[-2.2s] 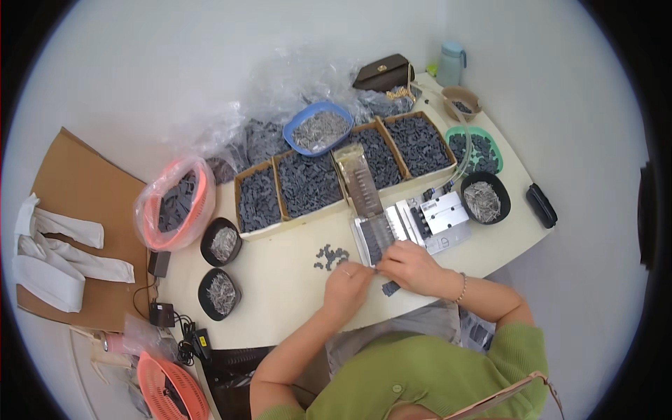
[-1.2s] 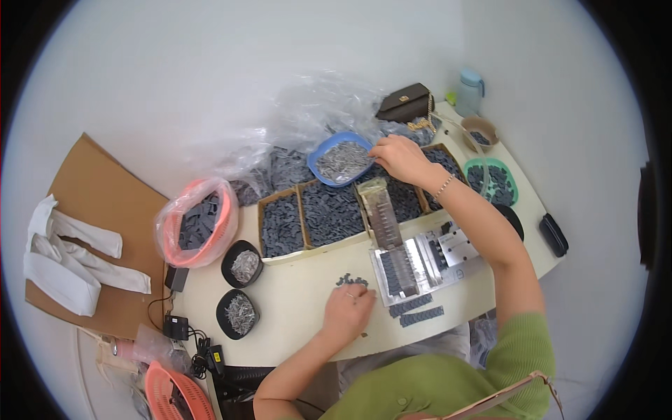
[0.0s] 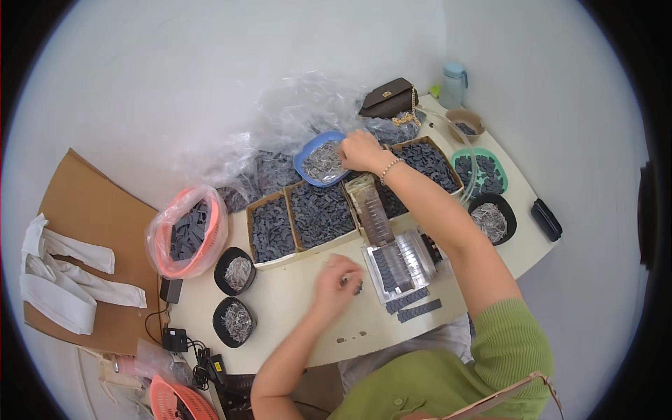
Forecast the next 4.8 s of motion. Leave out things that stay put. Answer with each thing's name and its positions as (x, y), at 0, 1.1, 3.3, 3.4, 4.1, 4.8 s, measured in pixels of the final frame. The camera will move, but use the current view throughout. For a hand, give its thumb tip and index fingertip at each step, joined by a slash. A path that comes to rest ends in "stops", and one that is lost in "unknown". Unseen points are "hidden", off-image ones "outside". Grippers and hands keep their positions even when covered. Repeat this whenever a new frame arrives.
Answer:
hinged metal press lid: (370, 210) (370, 210) (370, 215) (372, 215) (393, 267) (397, 246)
left hand: (353, 273)/(350, 270) (392, 291)/(379, 259) (402, 314)/(388, 276) (402, 313)/(389, 276) (348, 294)/(339, 269) (378, 300)/(379, 282)
right hand: (345, 161)/(346, 157) (392, 259)/(390, 249) (372, 208)/(375, 204) (364, 189)/(367, 185) (409, 308)/(400, 303) (394, 235)/(386, 220)

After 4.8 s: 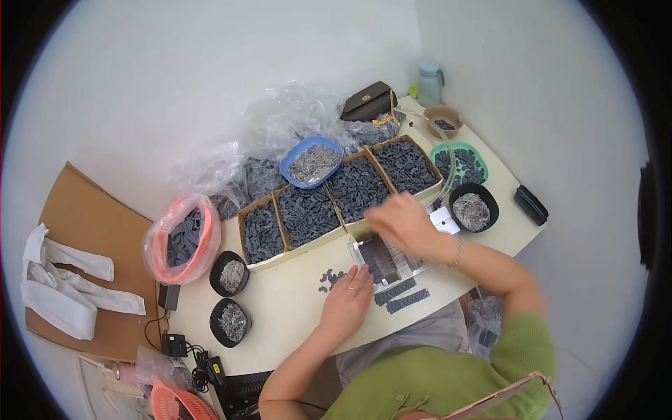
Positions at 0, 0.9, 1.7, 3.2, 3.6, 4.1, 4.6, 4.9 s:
hinged metal press lid: (380, 239) (353, 208) stops
left hand: (367, 294)/(368, 277) (183, 221)/(178, 217) (256, 233)/(257, 229) (361, 266)/(364, 254) (375, 282)/(379, 271) (378, 287)/(380, 280) (315, 237)/(316, 230) (315, 216)/(315, 214)
right hand: (378, 229)/(368, 215) (413, 167)/(411, 167) (398, 249)/(382, 240) (382, 250)/(376, 244) (389, 258)/(386, 254) (388, 267)/(385, 263) (394, 289)/(384, 278) (392, 243)/(380, 242)

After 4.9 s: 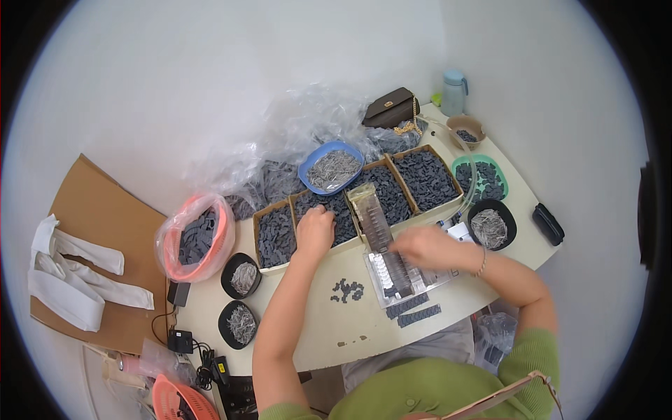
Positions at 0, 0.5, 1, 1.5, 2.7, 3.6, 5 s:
left hand: (332, 222)/(331, 219) (328, 232)/(329, 216) (367, 278)/(374, 270) (384, 305)/(393, 290) (379, 283)/(380, 276) (339, 283)/(345, 277) (340, 276)/(341, 268)
right hand: (408, 255)/(396, 253) (388, 196)/(386, 195) (392, 189)/(384, 184) (395, 264)/(385, 260) (398, 263)/(389, 260) (389, 265)/(387, 263) (393, 271)/(384, 264)

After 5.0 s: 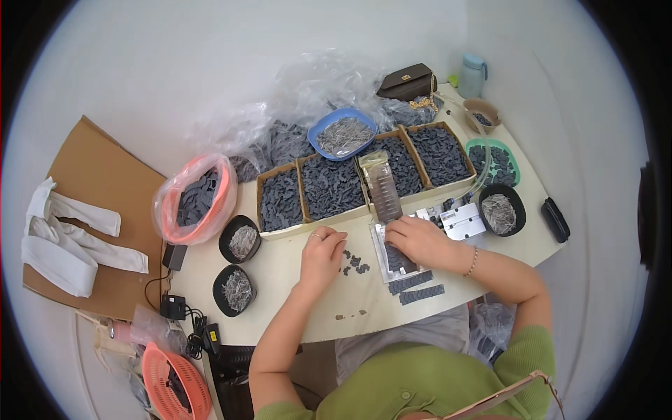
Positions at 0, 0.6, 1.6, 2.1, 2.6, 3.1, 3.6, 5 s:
left hand: (344, 246)/(345, 237) (356, 253)/(358, 247) (392, 240)/(385, 220) (334, 254)/(339, 244) (338, 254)/(339, 247) (347, 235)/(348, 231) (383, 249)/(385, 239) (351, 270)/(349, 246)
right hand: (399, 246)/(390, 238) (393, 242)/(392, 234) (401, 254)/(394, 237) (437, 157)/(433, 147) (372, 262)/(368, 261) (370, 246)/(369, 242) (400, 230)/(398, 225) (498, 163)/(495, 160)

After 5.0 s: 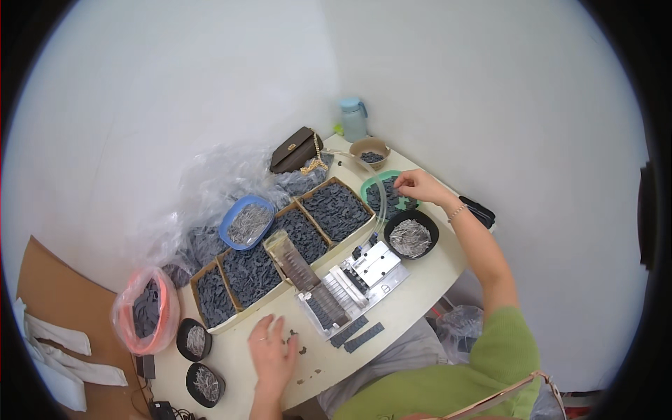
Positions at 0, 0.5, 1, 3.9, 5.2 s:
left hand: (293, 338)/(282, 319) (206, 382)/(204, 381) (206, 385)/(201, 386) (204, 344)/(202, 342) (331, 318)/(329, 311)
right hand: (400, 191)/(397, 189) (338, 307)/(333, 304) (325, 296)/(323, 292) (309, 277)/(298, 262) (267, 219)/(270, 219)

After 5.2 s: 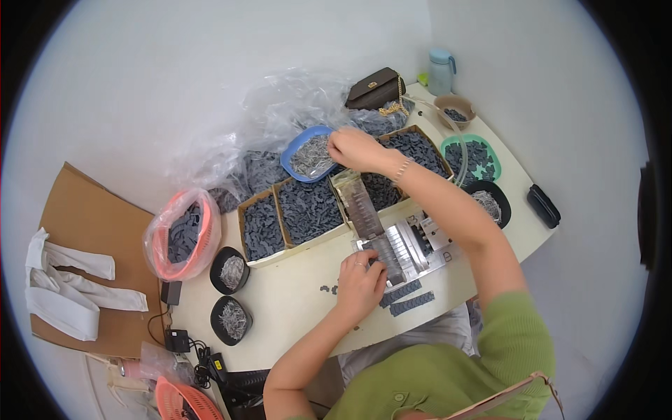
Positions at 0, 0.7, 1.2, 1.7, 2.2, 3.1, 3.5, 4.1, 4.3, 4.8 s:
hinged metal press lid: (358, 205) (358, 205) (358, 205) (358, 205) (358, 205) (358, 205) (358, 205) (361, 208) (384, 257) (386, 259)
left hand: (384, 273)/(384, 266) (390, 276)/(374, 245) (392, 276)/(379, 243) (389, 291)/(385, 259) (388, 281)/(381, 252) (380, 285)/(376, 260) (392, 284)/(386, 256) (376, 275)/(364, 247) (343, 269)/(332, 248) (348, 281)/(344, 266)
right hand: (337, 153)/(340, 154) (391, 249)/(383, 237) (400, 255)/(389, 241) (400, 259)/(388, 245) (394, 252)/(385, 240) (409, 268)/(394, 260) (405, 246)/(389, 239) (357, 197)/(351, 171) (399, 281)/(385, 276) (405, 303)/(390, 295)

